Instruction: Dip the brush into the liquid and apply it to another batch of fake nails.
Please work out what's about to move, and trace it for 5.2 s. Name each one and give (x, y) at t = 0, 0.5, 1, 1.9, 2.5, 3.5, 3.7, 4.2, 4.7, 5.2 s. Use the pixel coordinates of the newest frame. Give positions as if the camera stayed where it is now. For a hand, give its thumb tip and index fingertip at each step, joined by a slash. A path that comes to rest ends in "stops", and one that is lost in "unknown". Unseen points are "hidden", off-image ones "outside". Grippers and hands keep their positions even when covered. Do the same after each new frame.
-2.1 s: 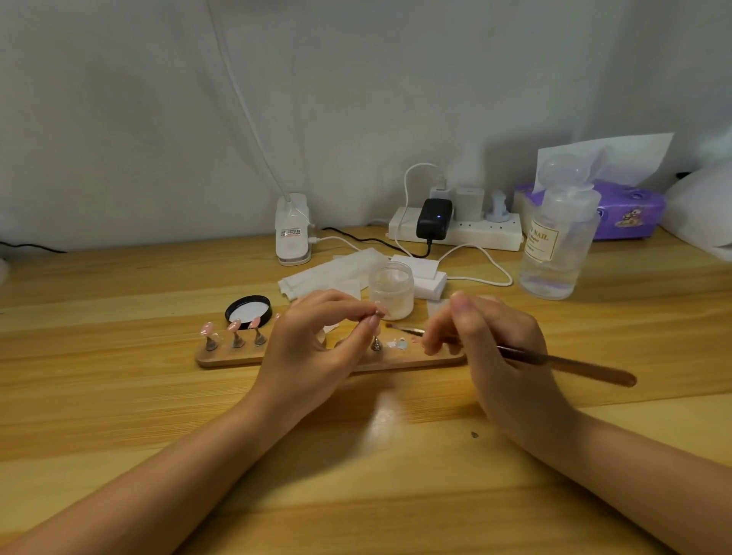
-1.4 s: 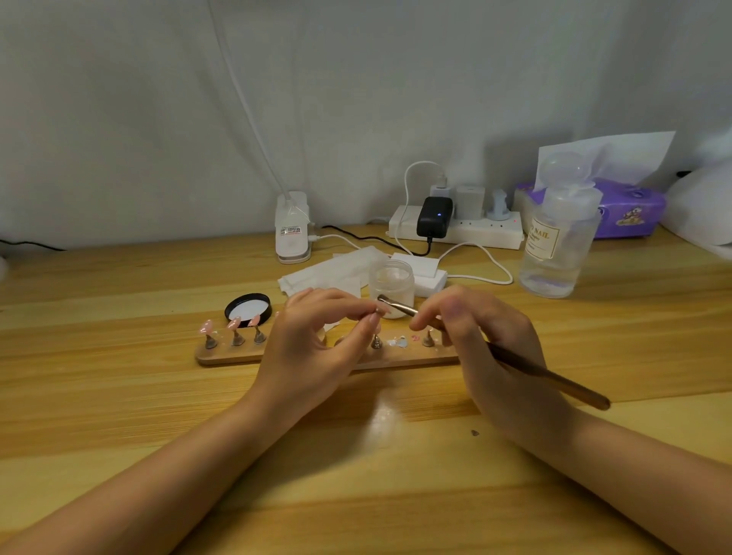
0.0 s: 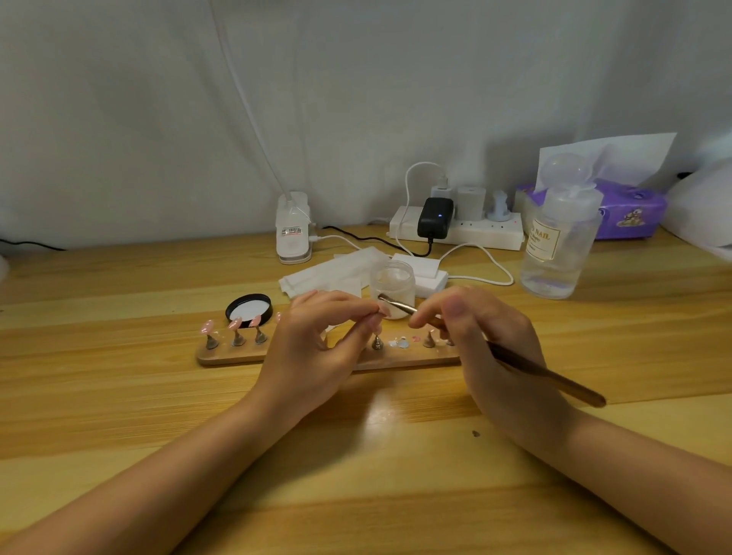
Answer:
wooden-handled nail brush: (492, 349) (492, 349) (504, 350) (513, 356) (463, 345) (466, 339) (462, 341) (494, 330) (481, 350) (482, 343)
pink fake nail on metal holder: (383, 309) (382, 310) (383, 314) (382, 308) (393, 319) (405, 329) (404, 332) stops
pink fake nail on metal holder: (430, 338) (430, 338) (430, 338) (430, 338) (430, 338) (430, 338) (430, 338) (427, 330) (423, 334) (400, 327)
left hand: (382, 318)/(394, 301) (384, 320)/(393, 302) (385, 321)/(394, 301) (379, 318)/(391, 300) (396, 327)/(402, 298) (407, 356)/(396, 290) (408, 358)/(396, 296) (411, 353)/(396, 288) (407, 354)/(400, 297) (399, 334)/(407, 315)
right hand: (445, 288)/(410, 317) (446, 291)/(409, 326) (453, 289)/(418, 333) (455, 295)/(422, 345) (379, 344)/(393, 314) (394, 330)/(403, 315) (392, 333)/(400, 319) (420, 327)/(427, 309) (416, 336)/(419, 321) (401, 340)/(413, 297)

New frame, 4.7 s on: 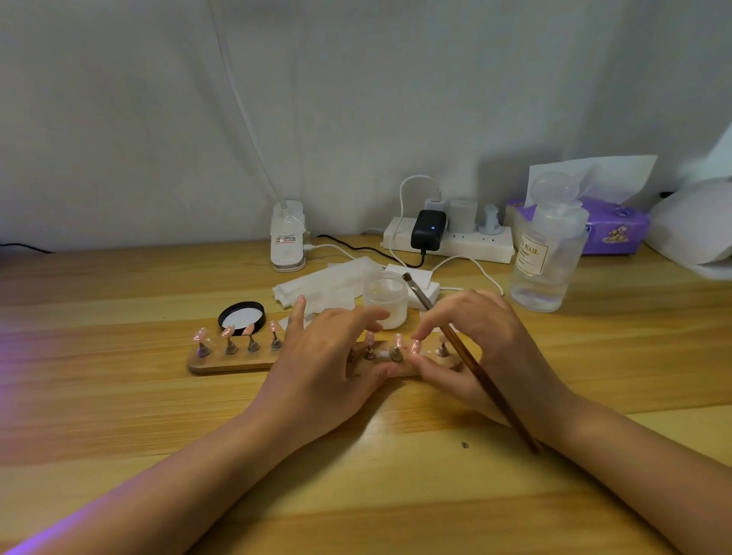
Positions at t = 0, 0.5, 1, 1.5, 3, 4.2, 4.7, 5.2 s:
wooden-handled nail brush: (471, 363) (472, 357) (510, 269) (399, 241) (491, 366) (505, 366) (501, 369) (501, 354)
pink fake nail on metal holder: (415, 348) (394, 342) (375, 323) (369, 320) (375, 324) (374, 325) (370, 322) (367, 320)
left hand: (398, 365)/(393, 309) (392, 346)/(400, 327) (385, 330)/(386, 298) (386, 331)/(384, 317) (372, 332)/(385, 318) (376, 332)/(386, 314) (377, 332)/(385, 311) (375, 325)/(379, 306)
right hand: (408, 348)/(411, 332) (393, 352)/(406, 310) (467, 223)/(423, 261) (348, 244)/(384, 267) (456, 302)/(408, 331) (463, 298)/(419, 331) (453, 302)/(410, 344) (461, 293)/(418, 321)

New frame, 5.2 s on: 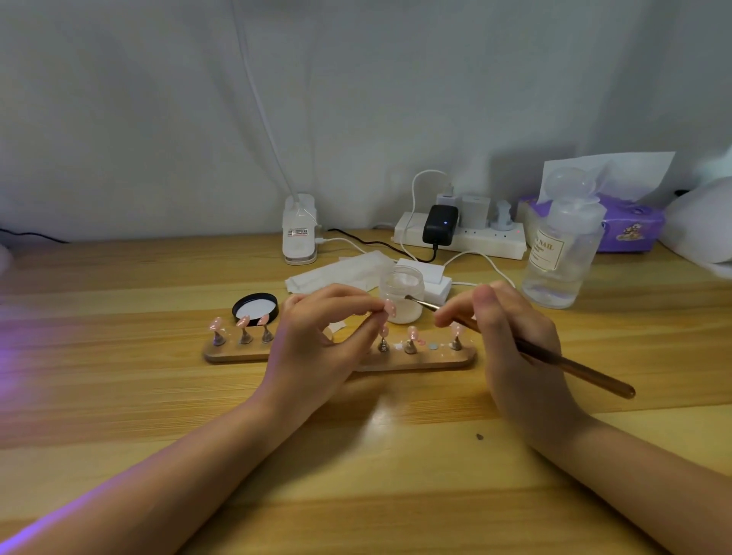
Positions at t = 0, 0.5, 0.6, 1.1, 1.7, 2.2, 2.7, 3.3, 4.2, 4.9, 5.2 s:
wooden-handled nail brush: (520, 346) (500, 358) (497, 364) (518, 370) (519, 368) (494, 356) (515, 362) (502, 368) (497, 364) (513, 366) (507, 367)
right hand: (481, 285)/(436, 313) (460, 293)/(420, 314) (455, 300)/(414, 324) (470, 299)/(420, 334) (463, 301)/(423, 344) (444, 304)/(412, 322) (465, 300)/(421, 339) (452, 305)/(407, 337) (447, 304)/(410, 335) (461, 307)/(421, 346) (451, 308)/(414, 346)

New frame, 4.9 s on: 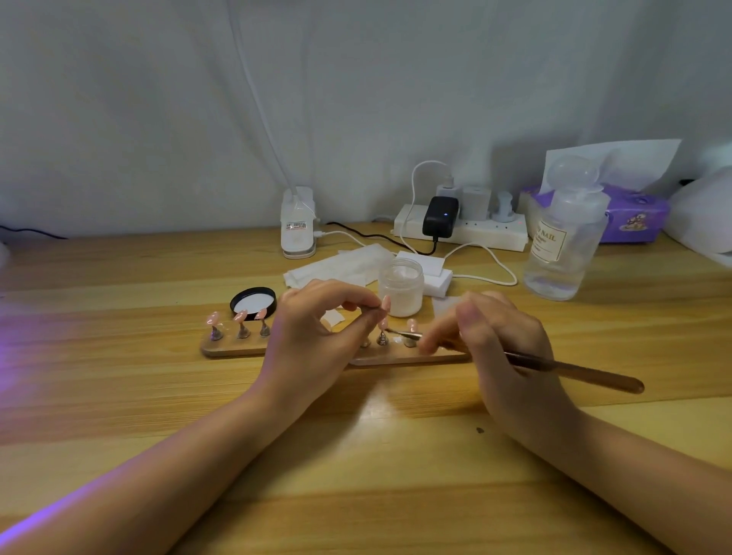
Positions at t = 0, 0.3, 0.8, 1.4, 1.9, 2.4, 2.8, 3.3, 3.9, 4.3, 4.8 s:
wooden-handled nail brush: (514, 358) (508, 360) (506, 350) (494, 354) (496, 351) (525, 353) (521, 351) (503, 351) (524, 345) (520, 353) (505, 353)
left hand: (389, 309)/(390, 295) (387, 309)/(387, 295) (388, 309)/(390, 290) (383, 310)/(393, 285) (379, 306)/(392, 277) (384, 306)/(392, 282) (386, 308)/(394, 290) (389, 309)/(398, 293) (386, 309)/(396, 290) (382, 310)/(397, 287) (382, 312)/(391, 281)
right hand: (460, 299)/(420, 338) (450, 300)/(414, 339) (457, 294)/(418, 319) (446, 293)/(410, 311) (448, 296)/(411, 320) (472, 291)/(432, 331) (470, 289)/(432, 332) (454, 291)/(415, 312) (478, 286)/(433, 322) (471, 291)/(428, 322) (460, 292)/(419, 328)

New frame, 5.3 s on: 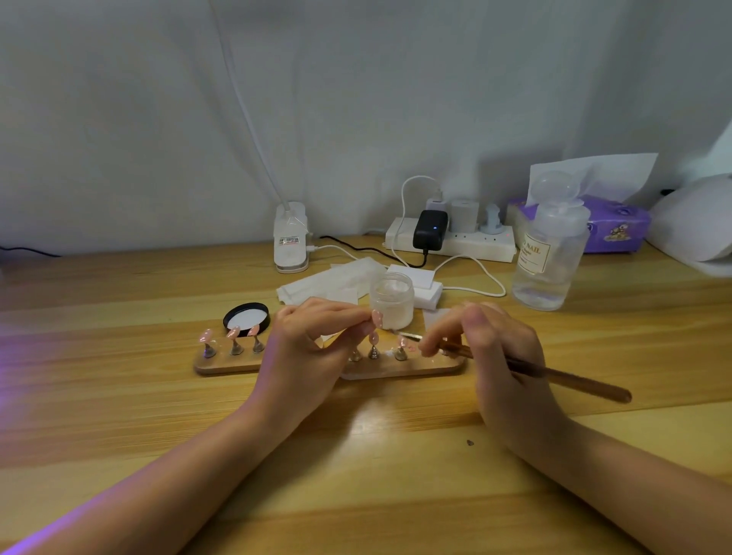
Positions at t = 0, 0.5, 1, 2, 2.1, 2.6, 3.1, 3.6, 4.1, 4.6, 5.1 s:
wooden-handled nail brush: (511, 365) (482, 363) (487, 368) (475, 366) (496, 370) (497, 368) (483, 370) (487, 368) (495, 351) (495, 358) (483, 379)
right hand: (466, 302)/(424, 339) (440, 309)/(401, 336) (436, 314)/(403, 347) (424, 318)/(398, 336) (442, 312)/(412, 347) (448, 309)/(412, 333) (433, 314)/(401, 336) (436, 314)/(403, 342) (457, 299)/(415, 326) (451, 302)/(411, 329) (432, 310)/(395, 341)

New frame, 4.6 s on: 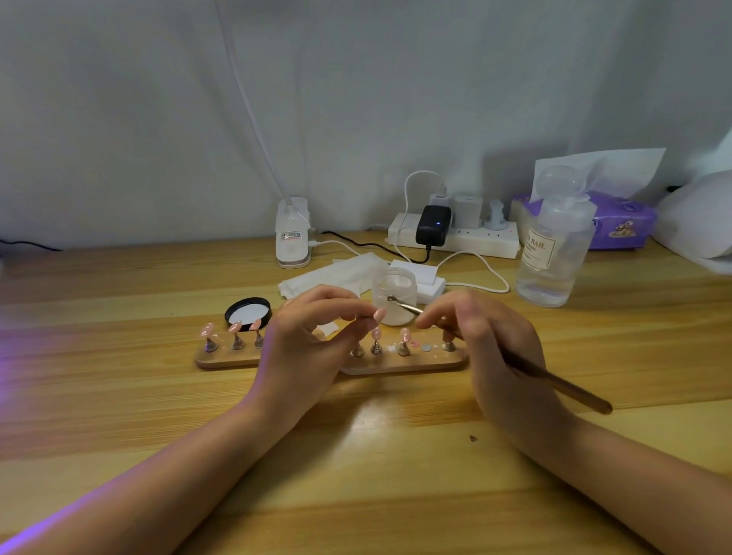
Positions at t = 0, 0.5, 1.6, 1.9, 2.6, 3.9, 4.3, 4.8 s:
wooden-handled nail brush: (500, 354) (487, 374) (483, 359) (498, 355) (512, 359) (461, 348) (468, 351) (486, 337)
pink fake nail on metal holder: (379, 315) (378, 315) (378, 313) (377, 309) (377, 310) (390, 324) (401, 326) (428, 332)
left hand: (376, 319)/(380, 297) (376, 319)/(381, 292) (377, 314)/(386, 291) (379, 314)/(389, 291) (379, 319)/(387, 299) (400, 339)/(397, 302) (407, 346)/(411, 311) (412, 358)/(396, 298)
right hand: (456, 297)/(415, 323) (436, 305)/(398, 335) (436, 305)/(398, 327) (455, 298)/(410, 322) (464, 299)/(421, 341) (388, 341)/(393, 310) (393, 334)/(402, 314) (421, 331)/(424, 316)

